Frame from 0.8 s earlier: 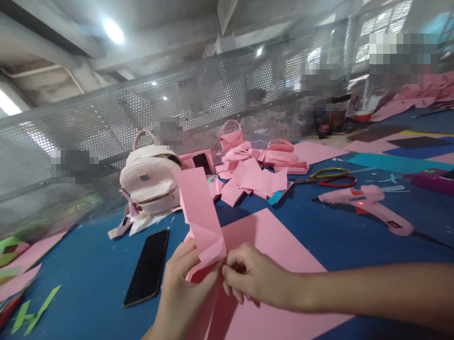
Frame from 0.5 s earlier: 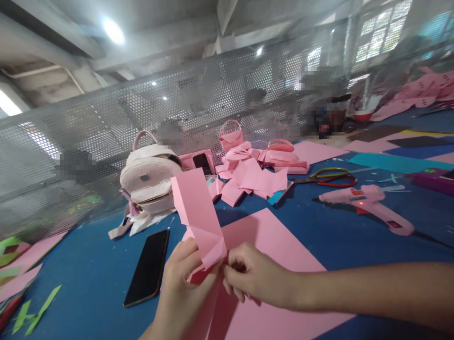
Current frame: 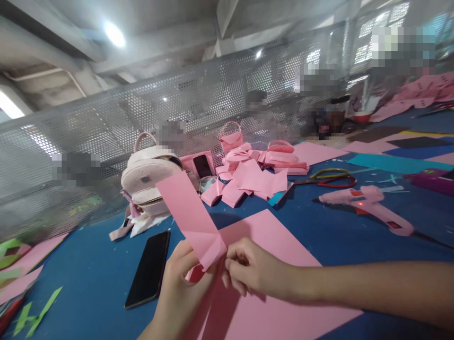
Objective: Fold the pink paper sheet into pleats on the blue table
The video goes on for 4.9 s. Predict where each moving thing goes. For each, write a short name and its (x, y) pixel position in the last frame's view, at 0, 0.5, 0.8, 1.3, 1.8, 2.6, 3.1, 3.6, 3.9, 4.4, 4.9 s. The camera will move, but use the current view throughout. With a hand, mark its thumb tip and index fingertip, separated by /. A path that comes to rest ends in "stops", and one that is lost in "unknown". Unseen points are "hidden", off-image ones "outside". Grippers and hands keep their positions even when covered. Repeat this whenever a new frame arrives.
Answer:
folded pink paper: (193, 222) (184, 227) (185, 226) (185, 221) (183, 223) (187, 216) (189, 220) (200, 216) (204, 214) (208, 212) (211, 211)
left hand: (217, 258)/(222, 267) (214, 258)/(218, 269) (213, 256)/(216, 272) (213, 256)/(223, 264) (210, 253)/(219, 252) (199, 251)/(191, 242) (197, 250)/(195, 263) (205, 255)/(207, 265) (202, 252)/(210, 252) (204, 248)/(214, 250) (202, 248)/(211, 249)
right hand: (231, 272)/(228, 286) (229, 259)/(226, 279) (225, 249)/(225, 271) (224, 244)/(226, 266) (223, 240)/(228, 261) (222, 247)/(213, 244) (226, 245)/(219, 242) (221, 257)/(205, 243) (223, 252)/(207, 237) (225, 245)/(211, 227) (224, 249)/(207, 232)

